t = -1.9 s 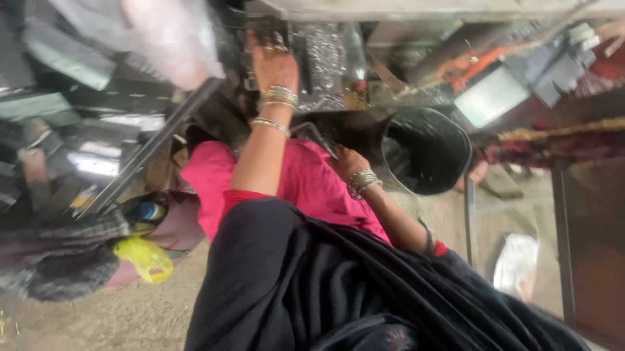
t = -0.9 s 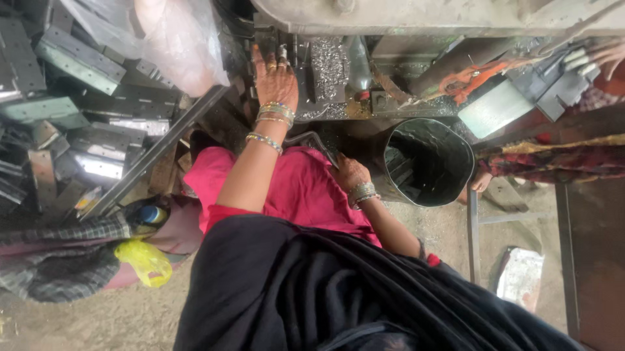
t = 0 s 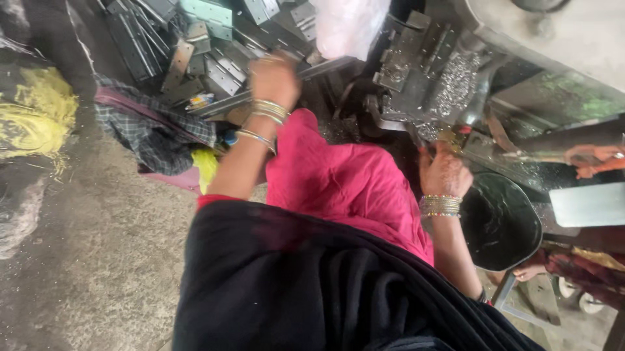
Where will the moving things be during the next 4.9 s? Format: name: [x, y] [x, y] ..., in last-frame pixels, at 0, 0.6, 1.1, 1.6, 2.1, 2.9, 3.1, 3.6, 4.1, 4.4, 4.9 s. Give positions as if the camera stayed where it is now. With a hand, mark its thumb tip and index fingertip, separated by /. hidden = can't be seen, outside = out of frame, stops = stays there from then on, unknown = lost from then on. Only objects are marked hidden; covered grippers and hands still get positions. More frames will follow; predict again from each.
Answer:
bent metal lever handle: [411, 133] [418, 133] [418, 131] [418, 134] [413, 140] [411, 150] [402, 168] stops
dark steel hinge: hidden [240, 55] [210, 46] [393, 92] [415, 97] [413, 87] [414, 87] [412, 84] [410, 81] [418, 72] [419, 54]
left hand: [291, 68]/[290, 60] [234, 43]/[231, 36] [221, 48]/[211, 39] [369, 98]/[381, 84] [397, 130]/[407, 111] [410, 105]/[407, 95] [407, 105]/[406, 96] [411, 106]/[406, 98] [405, 105]/[405, 94] [415, 95]/[411, 88] [420, 71]/[417, 64]
right hand: [423, 150]/[438, 148] [437, 143]/[448, 140] [427, 140]/[440, 145] [426, 143]/[436, 145] [410, 158]/[430, 150] [409, 171]/[421, 165] [397, 182]/[408, 182] [404, 180]/[416, 177] [399, 179]/[412, 176] [405, 175]/[417, 173] [400, 180]/[416, 174]

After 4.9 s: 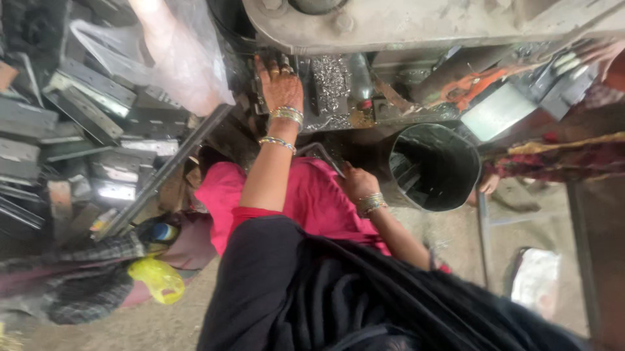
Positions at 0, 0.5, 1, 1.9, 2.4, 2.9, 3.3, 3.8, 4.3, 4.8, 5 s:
bent metal lever handle: [329, 159] [329, 161] [320, 138] [328, 144] [326, 141] [326, 142] [331, 163] [330, 160] [332, 164] [330, 157] [329, 149]
dark steel hinge: [280, 64] [275, 60] [293, 78] hidden hidden hidden hidden hidden hidden hidden hidden
dark steel hinge: hidden hidden [266, 88] [314, 106] [301, 95] [297, 107] [290, 97] [292, 92] [289, 86] [282, 69] [280, 63]
left hand: [292, 76]/[287, 70] [290, 76]/[286, 64] [294, 130]/[292, 115] [308, 131]/[306, 97] [294, 129]/[298, 112] [301, 131]/[298, 122] [296, 118]/[294, 112] [304, 113]/[297, 109] [297, 97]/[293, 95] [293, 76]/[288, 76] [293, 81]/[288, 81]
right hand: [333, 176]/[344, 161] [333, 178]/[342, 168] [332, 125]/[336, 118] [340, 129]/[345, 129] [339, 129]/[344, 129] [336, 133]/[343, 132] [332, 177]/[341, 169] [332, 176]/[342, 166] [332, 175]/[343, 168] [333, 174]/[344, 165] [342, 164]/[347, 158]

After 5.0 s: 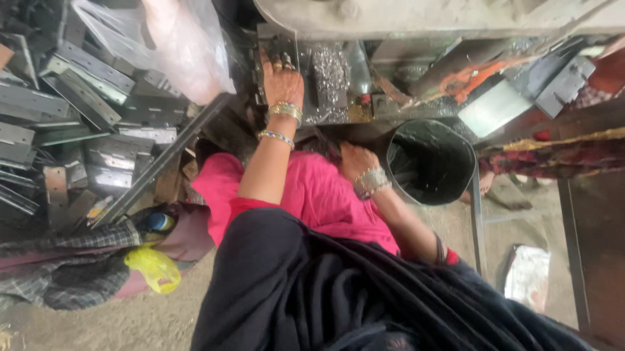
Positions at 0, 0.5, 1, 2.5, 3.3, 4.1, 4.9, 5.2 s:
bent metal lever handle: [327, 143] [326, 143] [326, 141] [318, 129] [319, 123] stops
dark steel hinge: hidden hidden hidden hidden [91, 101] [105, 118] [128, 134] [119, 140]
left hand: [294, 74]/[288, 75] [294, 69]/[288, 67] [294, 72]/[287, 67] [254, 125]/[249, 109] [100, 124]/[86, 116] [117, 125]/[100, 117] [135, 139]/[122, 141] [122, 153]/[106, 150]
right hand: [340, 159]/[345, 153] [330, 164]/[343, 157] [330, 160]/[344, 156] [330, 136]/[340, 128] [334, 120]/[344, 116] [326, 118]/[338, 114] [326, 120]/[339, 118] [324, 123]/[335, 121]

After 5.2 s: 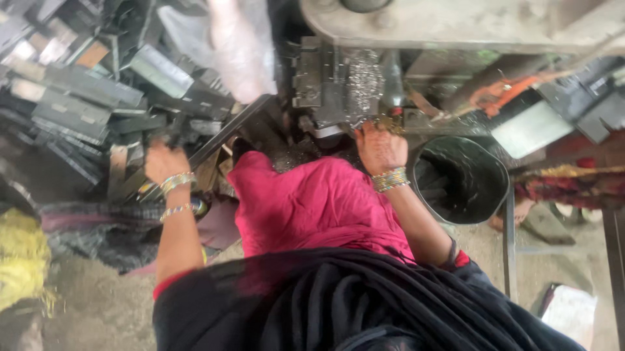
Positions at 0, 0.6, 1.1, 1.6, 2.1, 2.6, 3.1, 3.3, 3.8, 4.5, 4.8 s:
bent metal lever handle: [349, 132] [357, 136] [353, 138] [352, 138] [357, 150] [357, 162] [353, 144] [352, 143] [357, 147] stops
dark steel hinge: [174, 134] [338, 107] [329, 104] [329, 107] [329, 101] [329, 99] [325, 92] [323, 92] [324, 96] stops
left hand: [175, 145]/[162, 141] [348, 135]/[346, 123] [330, 135]/[327, 126] [332, 134]/[330, 123] [335, 129]/[333, 118] [330, 127]/[328, 120] [330, 116]/[327, 108] [330, 114]/[326, 108] [330, 118]/[326, 108] [330, 113]/[327, 107] [333, 119]/[329, 112]
right hand: [357, 132]/[368, 131] [359, 135]/[370, 134] [352, 152]/[367, 141] [350, 153]/[365, 143] [358, 166]/[369, 160] [360, 174]/[371, 171] [358, 152]/[369, 147] [357, 151]/[368, 148] [360, 159]/[370, 152] [359, 168]/[374, 157] [362, 166]/[373, 158]

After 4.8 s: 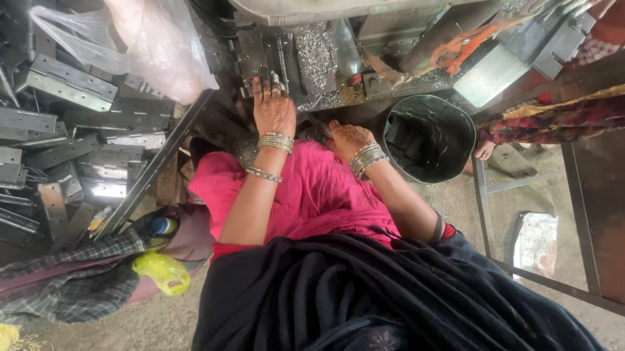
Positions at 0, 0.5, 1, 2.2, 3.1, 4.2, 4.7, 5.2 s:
bent metal lever handle: [316, 123] [322, 139] [323, 141] [317, 121] [312, 118] [325, 140] stops
dark steel hinge: [273, 76] [274, 73] [271, 69] [276, 55] hidden hidden hidden hidden
left hand: [286, 96]/[280, 89] [287, 93]/[280, 88] [284, 88]/[279, 79] [278, 85]/[277, 73] [288, 101]/[283, 97] [290, 89]/[285, 90] [291, 94]/[283, 92] [286, 95]/[280, 89]
right hand: [327, 142]/[337, 130] [335, 156]/[340, 147] [329, 156]/[339, 148] [325, 132]/[335, 121] [320, 124]/[331, 117] [328, 153]/[339, 142] [336, 152]/[340, 144] [329, 157]/[338, 149]

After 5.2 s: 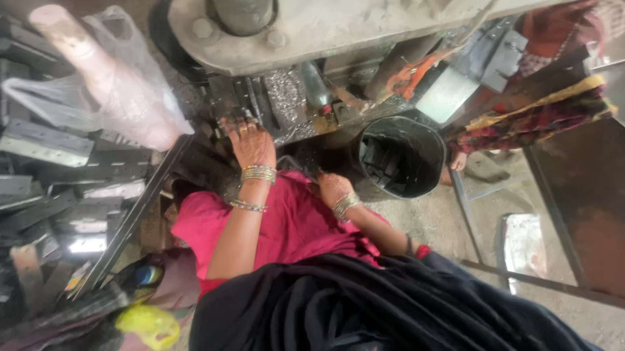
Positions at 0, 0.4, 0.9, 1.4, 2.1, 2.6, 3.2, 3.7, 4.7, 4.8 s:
bent metal lever handle: [303, 169] [303, 166] [295, 155] [299, 160] [300, 169] [299, 167] [283, 145] stops
dark steel hinge: hidden hidden hidden hidden hidden hidden hidden [109, 159] [118, 158] [121, 156]
left hand: [260, 132]/[254, 127] [261, 128]/[256, 125] [263, 128]/[255, 124] [258, 120]/[253, 120] [248, 96]/[243, 96] [247, 103]/[242, 103] [176, 197]/[158, 186] [121, 156]/[78, 150] [117, 153]/[103, 153] [116, 160]/[98, 159]
right hand: [310, 186]/[317, 177] [316, 181]/[318, 169] [302, 170]/[316, 161] [306, 173]/[317, 164] [307, 189]/[317, 178] [303, 185]/[315, 175] [293, 141]/[302, 136] [295, 143]/[302, 142] stops

